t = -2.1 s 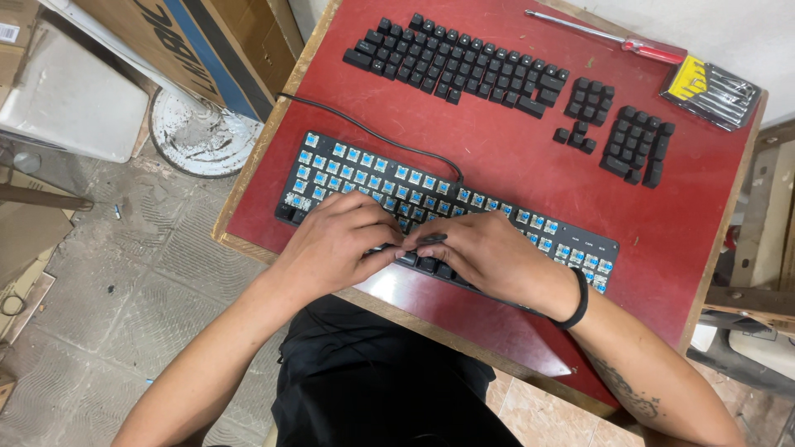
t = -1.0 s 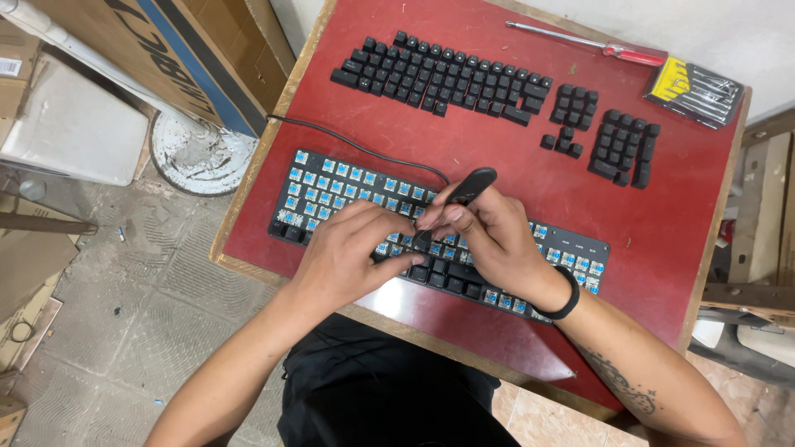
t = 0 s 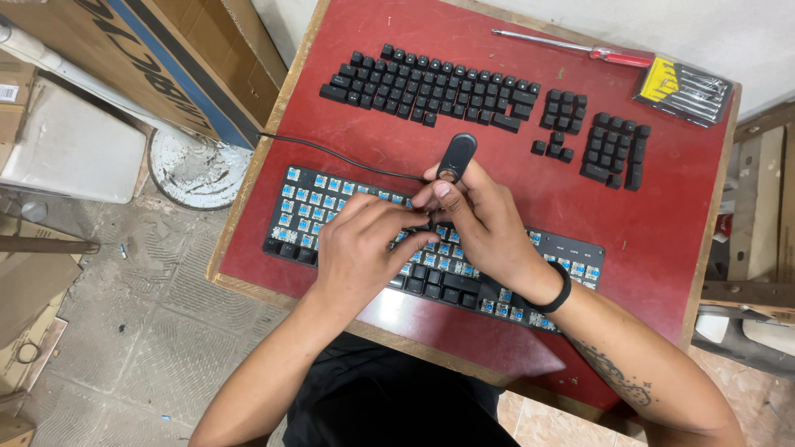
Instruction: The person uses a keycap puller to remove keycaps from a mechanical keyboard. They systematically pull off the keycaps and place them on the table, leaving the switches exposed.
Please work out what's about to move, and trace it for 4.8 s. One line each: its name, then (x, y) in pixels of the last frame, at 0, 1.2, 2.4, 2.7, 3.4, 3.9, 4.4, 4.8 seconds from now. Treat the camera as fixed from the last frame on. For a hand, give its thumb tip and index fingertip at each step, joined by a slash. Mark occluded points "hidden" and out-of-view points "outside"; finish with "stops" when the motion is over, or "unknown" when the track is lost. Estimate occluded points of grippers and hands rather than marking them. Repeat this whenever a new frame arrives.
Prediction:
black keycap puller: (450, 173) (584, 105) (424, 240) (420, 256) (426, 245) (439, 176) (443, 155) (453, 180)
black keycap: (429, 221) (444, 135) (431, 118) stops
black keycap: hidden (421, 272) (421, 272) (421, 272) (421, 272) (424, 230) (402, 204) (396, 199)
left hand: (433, 233)/(426, 219) (439, 137)/(432, 138) (403, 230)/(401, 223) (398, 288)/(399, 260) (396, 283)/(394, 258) (381, 263)/(379, 237) (402, 214)/(395, 199) (393, 205)/(389, 193)
right hand: (437, 184)/(422, 177) (573, 111)/(548, 101) (426, 259)/(428, 256) (420, 272)/(427, 275) (422, 253)/(415, 263) (433, 190)/(416, 198) (428, 173)/(408, 173) (430, 187)/(410, 185)

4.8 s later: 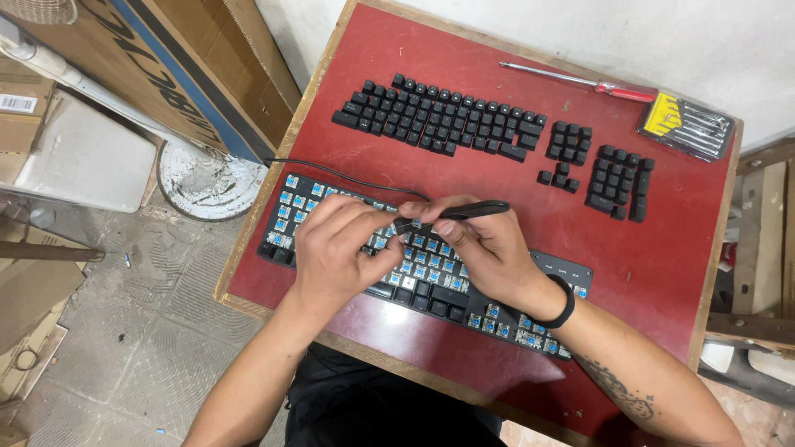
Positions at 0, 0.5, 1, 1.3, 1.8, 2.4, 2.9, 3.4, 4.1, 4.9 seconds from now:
black keycap puller: (460, 212) (481, 210) (482, 207) (497, 210) (494, 213) (510, 203) (518, 200) (535, 197) stops
black keycap: (402, 225) (409, 220) (412, 213) (423, 208) (423, 209) (434, 198) (441, 197) (450, 191) stops
blue keyboard switch: hidden hidden hidden hidden hidden (426, 202) (414, 209) (411, 284) hidden hidden
left hand: (399, 232)/(396, 221) (404, 224)/(404, 215) (407, 218)/(409, 200) (416, 217)/(419, 201) (413, 218)/(416, 201) (425, 204)/(429, 191) (415, 215)/(420, 201) (407, 288)/(405, 282) stops
right hand: (437, 219)/(417, 216) (465, 214)/(440, 215) (422, 227)/(441, 211) (426, 216)/(465, 217) (429, 212)/(470, 220) (440, 204)/(482, 211) (446, 201)/(492, 209) (459, 195)/(505, 203) stops

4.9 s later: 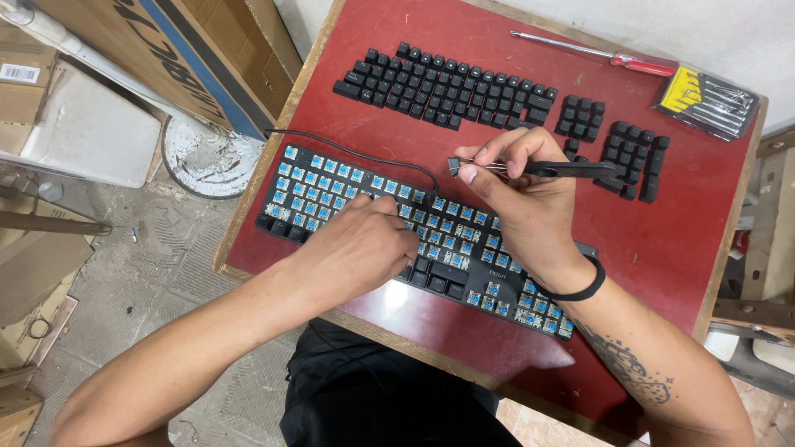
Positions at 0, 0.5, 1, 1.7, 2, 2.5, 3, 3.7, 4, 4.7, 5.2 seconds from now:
black keycap puller: (544, 169) (548, 167) (548, 168) (548, 168) (548, 168) (546, 169) (527, 169) (621, 138) stops
black keycap: (453, 165) (457, 163) (457, 163) (457, 164) (457, 163) (455, 167) (444, 183) (457, 156) (458, 159) (465, 158) (472, 134)
left hand: (409, 258)/(404, 259) (407, 257)/(399, 251) (402, 250)/(397, 253) (405, 251)/(394, 257) (413, 253)/(402, 252) (417, 251)/(401, 232) (438, 178)/(441, 173) (445, 150)/(450, 154) (436, 144)/(446, 149) (457, 159)/(444, 156) (465, 124)/(450, 142)
right hand: (463, 167)/(510, 175) (465, 165)/(513, 173) (467, 165)/(514, 174) (467, 165)/(513, 174) (467, 164)/(513, 173) (466, 168)/(511, 176) (461, 176)/(492, 176) (542, 130)/(585, 136) (543, 131)/(591, 135) (538, 131)/(587, 137) (540, 134)/(585, 138)

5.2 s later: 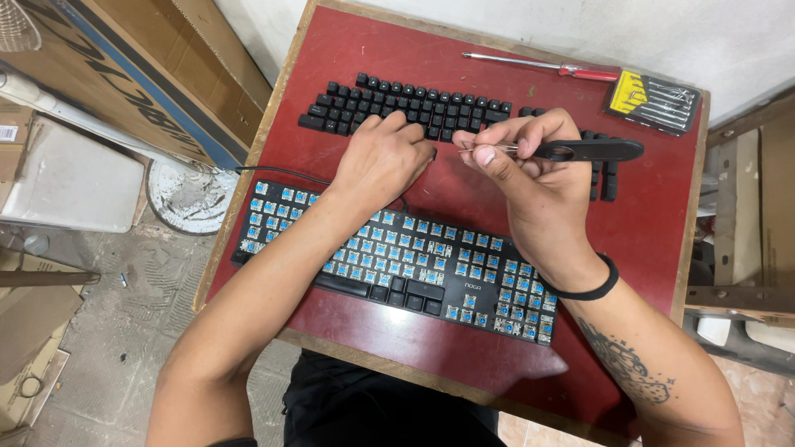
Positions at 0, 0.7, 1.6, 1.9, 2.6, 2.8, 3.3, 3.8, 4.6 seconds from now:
black keycap puller: (558, 150) (512, 142) (411, 267) (397, 286) (439, 221) (439, 218) (443, 251) (467, 225) (442, 231)
black keycap: (397, 284) (397, 284) (397, 284) (403, 279) (413, 268) (418, 267) (405, 258) (393, 254) hidden
left hand: (425, 144)/(414, 163) (431, 149)/(413, 148) (390, 296)/(380, 271) (391, 297)/(379, 271) (406, 292)/(409, 270) (416, 283)/(418, 267) (396, 264)/(394, 254) (392, 259)/(378, 262) (407, 260)/(404, 256)
right hand: (482, 153)/(524, 153) (483, 153)/(490, 137) (400, 274)/(382, 266) (390, 284)/(377, 283) (434, 236)/(416, 229) (431, 234)/(414, 225) (419, 256)/(409, 252) (460, 239)/(446, 239) (414, 262)/(416, 243)

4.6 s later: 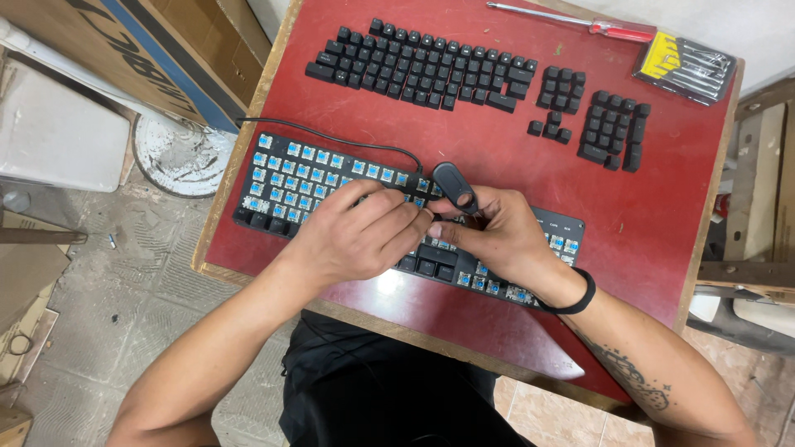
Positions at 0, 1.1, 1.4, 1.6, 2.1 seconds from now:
black keycap puller: (458, 195) (478, 182) stops
left hand: (427, 221)/(422, 217) (405, 249)/(409, 248) (409, 249)/(398, 250) (410, 249)/(396, 248) (412, 242)/(401, 244)
right hand: (428, 226)/(430, 207) (440, 216)/(443, 194) stops

